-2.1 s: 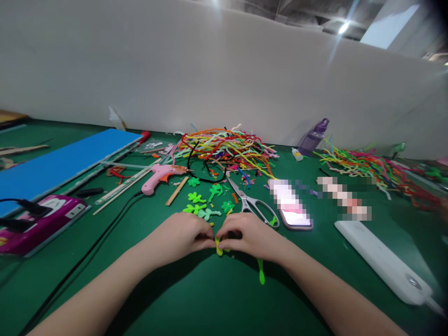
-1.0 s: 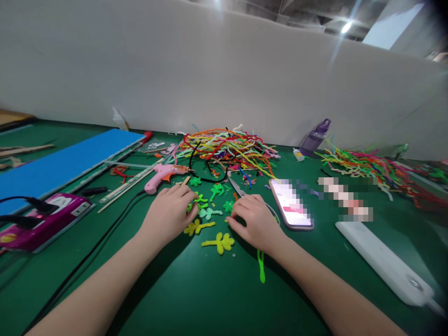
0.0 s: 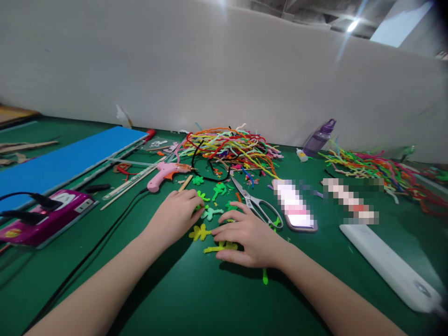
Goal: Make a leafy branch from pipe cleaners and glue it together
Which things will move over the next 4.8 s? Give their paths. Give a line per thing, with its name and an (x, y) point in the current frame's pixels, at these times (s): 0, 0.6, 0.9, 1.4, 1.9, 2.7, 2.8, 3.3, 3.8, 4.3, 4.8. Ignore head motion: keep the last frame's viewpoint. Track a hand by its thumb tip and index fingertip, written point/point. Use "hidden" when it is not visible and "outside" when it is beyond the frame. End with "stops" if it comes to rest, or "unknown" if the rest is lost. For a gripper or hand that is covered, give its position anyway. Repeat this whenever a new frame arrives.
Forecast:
yellow pipe cleaner leaf sprig: (223, 247) (227, 259) (231, 261) stops
yellow pipe cleaner leaf sprig: (202, 232) (209, 241) (209, 254) stops
mint pipe cleaner leaf sprig: (211, 213) (206, 220) (207, 234) stops
green pipe cleaner leaf sprig: (219, 189) (219, 189) (219, 189) (219, 189) (219, 189) (220, 194) (221, 194) (218, 200) (211, 206) (210, 205) (214, 198)
left hand: (202, 207)/(202, 209) (200, 206)/(200, 210) (198, 201)/(201, 201) (196, 201)/(203, 194) (211, 209)/(212, 196) (211, 205)/(221, 196) (212, 207)/(223, 200) (206, 208)/(219, 210) (206, 201)/(208, 199) (205, 203)/(205, 204) (207, 205)/(212, 199)
right hand: (217, 259)/(216, 247) (217, 251)/(211, 228) (219, 248)/(220, 245) (222, 235)/(223, 233) (223, 232)/(224, 233) (233, 217)/(231, 222) (233, 216)/(232, 222) (232, 216)/(232, 222) (233, 216)/(232, 223) (223, 229)/(221, 220) (226, 224)/(223, 217)

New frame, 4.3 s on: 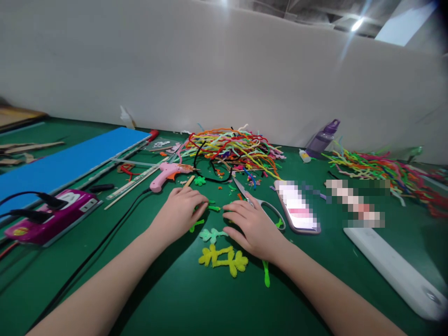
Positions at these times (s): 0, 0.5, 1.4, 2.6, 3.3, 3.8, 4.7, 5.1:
green pipe cleaner leaf sprig: (212, 206) (216, 199) (209, 190) stops
left hand: (207, 203)/(207, 205) (209, 206)/(215, 200) (218, 214)/(221, 200) (219, 214)/(220, 218) (197, 194)/(205, 190) (197, 194)/(203, 191) (180, 206)/(197, 204) (187, 210)/(200, 206)
right hand: (225, 230)/(223, 221) (228, 226)/(225, 218) (227, 225)/(225, 218) (230, 222)/(227, 218) (235, 216)/(232, 213) (256, 197)/(261, 202) (259, 209)/(256, 210) (257, 211)/(255, 212)

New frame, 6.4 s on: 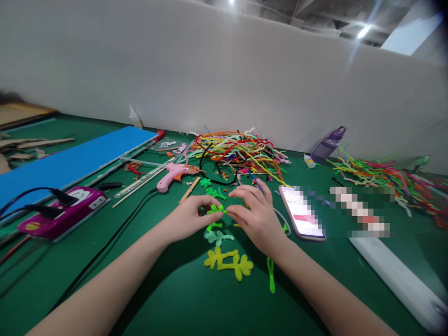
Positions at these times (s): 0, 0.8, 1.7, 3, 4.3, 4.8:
left hand: (224, 214)/(222, 213) (229, 217)/(226, 222) (227, 219)/(224, 224) (210, 211)/(212, 211) (220, 210)/(223, 207) (230, 228)/(238, 215)
right hand: (231, 210)/(229, 212) (236, 217)/(233, 219) (235, 218)/(231, 218) (249, 204)/(243, 199) (246, 221)/(237, 213) (254, 213)/(245, 214)

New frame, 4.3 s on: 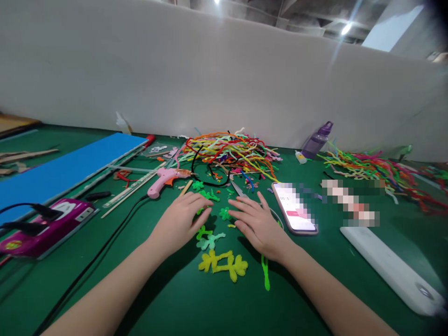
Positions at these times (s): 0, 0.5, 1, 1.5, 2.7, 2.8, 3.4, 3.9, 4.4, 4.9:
left hand: (212, 213)/(214, 209) (223, 230)/(230, 216) (222, 227)/(228, 215) (215, 216)/(222, 210) (192, 195)/(197, 206) (188, 189)/(195, 196) (195, 181)/(198, 186) (194, 188)/(197, 193) (184, 180)/(189, 188) (186, 182)/(191, 188)
right hand: (237, 221)/(229, 214) (245, 214)/(237, 215) (251, 209)/(244, 211) (251, 210)/(243, 211) (268, 197)/(261, 197) (265, 198)/(259, 197) (223, 278)/(223, 270) (216, 266)/(218, 258) (206, 239)/(213, 236) (202, 206)/(209, 209)

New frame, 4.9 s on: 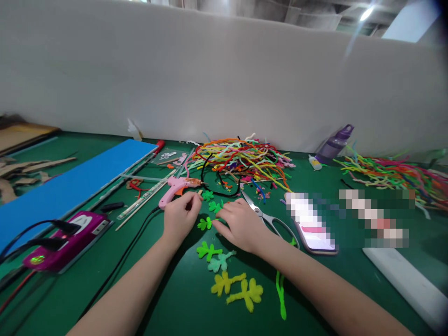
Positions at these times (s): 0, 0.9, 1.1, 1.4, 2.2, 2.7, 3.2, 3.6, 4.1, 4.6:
yellow pipe cleaner leaf sprig: (247, 294) (247, 294) (252, 295) (229, 265) hidden hidden hidden hidden hidden hidden
yellow pipe cleaner leaf sprig: (225, 283) (221, 272) (220, 269) (219, 266) hidden hidden hidden hidden hidden hidden
green pipe cleaner leaf rosette: (234, 229) (234, 229) (234, 229) (234, 229) (234, 229) (232, 239) (230, 240) (233, 244) (240, 248) (240, 245)
left hand: (197, 198)/(202, 202) (249, 277)/(241, 270) (257, 322)/(256, 295) (226, 280)/(233, 268) (232, 244)/(232, 239) (231, 250)/(233, 237) (230, 247)/(233, 239) (233, 246)/(229, 250) (238, 250)/(237, 252) (234, 246)/(236, 251)
right hand: (214, 224)/(221, 225) (250, 242)/(239, 230) (249, 248)/(236, 235) (248, 251)/(235, 240) (252, 244)/(240, 239) (247, 260)/(236, 254) (251, 252)/(240, 248) (250, 251)/(241, 249) (247, 252)/(244, 251) (252, 250)/(249, 250)

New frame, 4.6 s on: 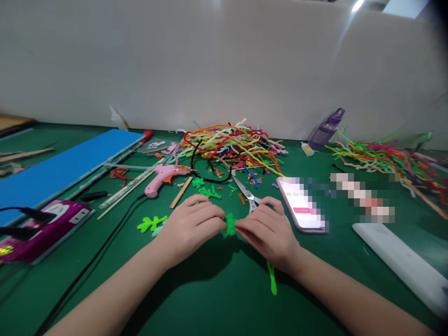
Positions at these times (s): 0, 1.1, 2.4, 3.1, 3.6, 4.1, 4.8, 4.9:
green pipe cleaner leaf rosette: (230, 225) (230, 222) (224, 232) stops
pink hot glue gun: (164, 175) (164, 175) (164, 175) (164, 175) (164, 175) (162, 175) (155, 162) (155, 161)
left hand: (221, 223)/(223, 229) (216, 215)/(221, 217) (195, 193)/(196, 192) (211, 201)/(209, 204) (151, 175)/(149, 179) (160, 191)/(151, 193) (148, 176)/(143, 181) (147, 175)/(143, 179)
right hand: (241, 228)/(237, 227) (244, 231)/(241, 231) (233, 238)/(234, 240) (235, 236)/(231, 237) (237, 239)/(233, 241) (239, 238)/(234, 240) (242, 227)/(238, 229) (245, 217)/(240, 216)

